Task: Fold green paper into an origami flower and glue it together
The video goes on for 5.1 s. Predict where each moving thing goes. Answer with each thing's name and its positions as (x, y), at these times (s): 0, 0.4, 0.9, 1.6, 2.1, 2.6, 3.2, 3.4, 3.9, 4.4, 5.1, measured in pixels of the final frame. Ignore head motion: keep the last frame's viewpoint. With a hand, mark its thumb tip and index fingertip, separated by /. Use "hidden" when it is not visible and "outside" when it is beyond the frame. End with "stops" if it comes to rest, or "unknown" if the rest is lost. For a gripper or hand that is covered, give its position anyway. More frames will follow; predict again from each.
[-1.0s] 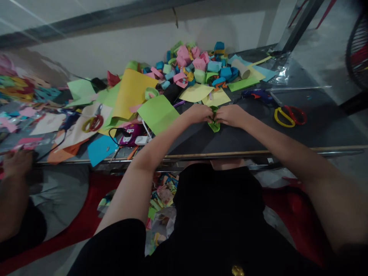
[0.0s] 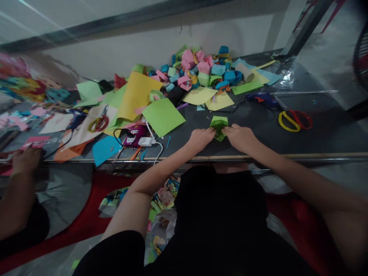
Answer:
left hand: (209, 134)/(213, 134) (208, 124)/(215, 125) (210, 126)/(211, 131) (215, 134)/(214, 135) (217, 134)/(215, 128) (215, 131)/(214, 128) (218, 133)/(211, 131) (219, 138)/(212, 137) (217, 139)/(213, 130) (216, 135)/(217, 130) (216, 121)/(216, 114)
right hand: (228, 134)/(221, 132) (228, 129)/(218, 130) (225, 129)/(221, 131) (222, 134)/(221, 135) (221, 133)/(218, 127) (218, 129)/(219, 127) (221, 131)/(221, 127) (223, 138)/(222, 133) (223, 135)/(223, 131) (227, 135)/(222, 132) (225, 126)/(221, 118)

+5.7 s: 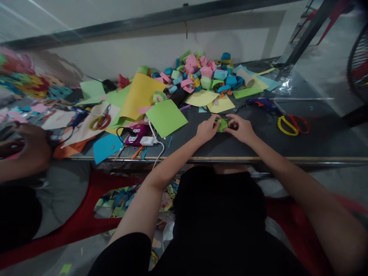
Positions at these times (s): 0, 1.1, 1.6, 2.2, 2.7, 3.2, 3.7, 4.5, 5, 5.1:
left hand: (217, 122)/(218, 120) (223, 131)/(221, 128) (222, 129)/(220, 127) (221, 135)/(217, 132) (222, 137)/(221, 136) (221, 133)/(220, 133) (219, 134)/(218, 132) (218, 133)/(217, 132) (209, 125)/(217, 126) (209, 123)/(217, 124)
right hand: (224, 127)/(224, 117) (224, 127)/(223, 127) (226, 126)/(225, 128) (228, 129)/(227, 130) (224, 130)/(224, 134) (222, 131)/(223, 133) (220, 130)/(220, 132) (222, 135)/(218, 125) (225, 133)/(221, 124) (227, 131)/(222, 122)

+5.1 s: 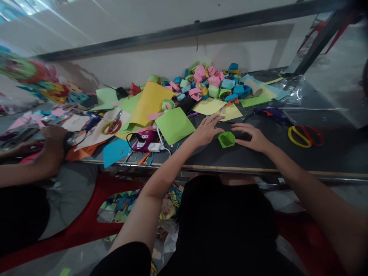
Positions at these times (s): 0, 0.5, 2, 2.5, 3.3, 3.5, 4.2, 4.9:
small green origami piece: (227, 140) (225, 134) (223, 120) (223, 125) (232, 127) (230, 126) (223, 119) (221, 114)
left hand: (216, 132)/(224, 133) (219, 141)/(217, 140) (219, 101)/(232, 112) (223, 111)/(226, 117) (233, 133)/(233, 115) (233, 131)/(232, 117) (225, 123)/(219, 110) (221, 120)/(216, 104)
right hand: (235, 140)/(230, 131) (225, 141)/(225, 139) (226, 121)/(223, 104) (224, 118)/(221, 119) (235, 120)/(231, 118) (235, 118)/(234, 118) (233, 118)/(230, 118) (229, 123)/(226, 117)

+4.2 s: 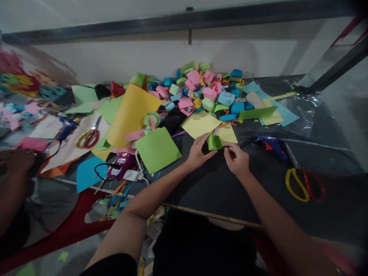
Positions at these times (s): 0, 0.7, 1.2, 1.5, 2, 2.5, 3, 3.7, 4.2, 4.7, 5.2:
small green origami piece: (214, 143) (214, 135) (212, 138) (211, 136) (211, 136) (211, 136) (211, 136) (211, 136) (211, 136) hidden hidden
green square paper sheet: (158, 150) (158, 150) (158, 150) (158, 150) (163, 147) (154, 127) (162, 132) (145, 152) stops
pale yellow square paper sheet: (201, 125) (201, 125) (201, 125) (201, 125) (201, 125) (201, 125) (201, 125) (200, 127) (188, 120) (193, 136) (193, 136)
left hand: (216, 151)/(210, 133) (212, 145)/(207, 126) (212, 150)/(219, 138) (185, 146)/(178, 126) (160, 123)/(162, 123) (142, 104)/(139, 104) (170, 108)/(165, 101) (191, 140)/(201, 128) (186, 119)/(187, 119) (217, 148)/(220, 145) (224, 141)/(224, 137)
right hand: (225, 148)/(222, 145) (219, 153)/(217, 144) (220, 152)/(220, 141) (219, 154)/(216, 143) (222, 152)/(219, 144) (227, 150)/(223, 146) (227, 151)/(224, 145) (225, 157)/(225, 155) (224, 153)/(222, 150) (228, 150)/(228, 148) (216, 162)/(217, 162)

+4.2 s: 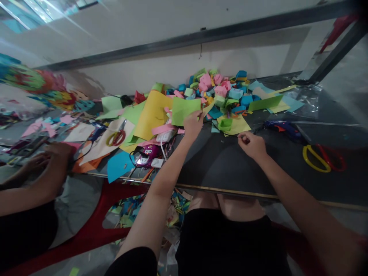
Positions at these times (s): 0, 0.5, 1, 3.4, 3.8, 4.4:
pale yellow square paper sheet: (207, 110) (217, 117) stops
large bright yellow paper sheet: (152, 113) (152, 113) (152, 113) (227, 117) (221, 116) (215, 114)
left hand: (203, 112)/(203, 113) (233, 135)/(235, 133) (238, 131)/(237, 128) (232, 134)/(232, 126) unknown
right hand: (240, 139)/(238, 138) (243, 137)/(243, 137) (234, 147)/(234, 149) (270, 125)/(245, 125) (259, 129)/(240, 121) (239, 139)/(233, 133)

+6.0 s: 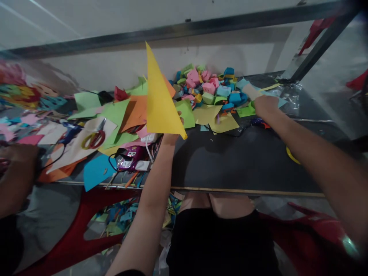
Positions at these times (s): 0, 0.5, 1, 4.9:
pale yellow square paper sheet: (206, 114) (196, 113) (269, 119) (246, 160)
large bright yellow paper sheet: hidden (180, 105) (207, 113) (223, 130)
right hand: (253, 108)/(250, 110) (215, 118)/(212, 120) (263, 121)/(270, 122) (240, 130)/(242, 130)

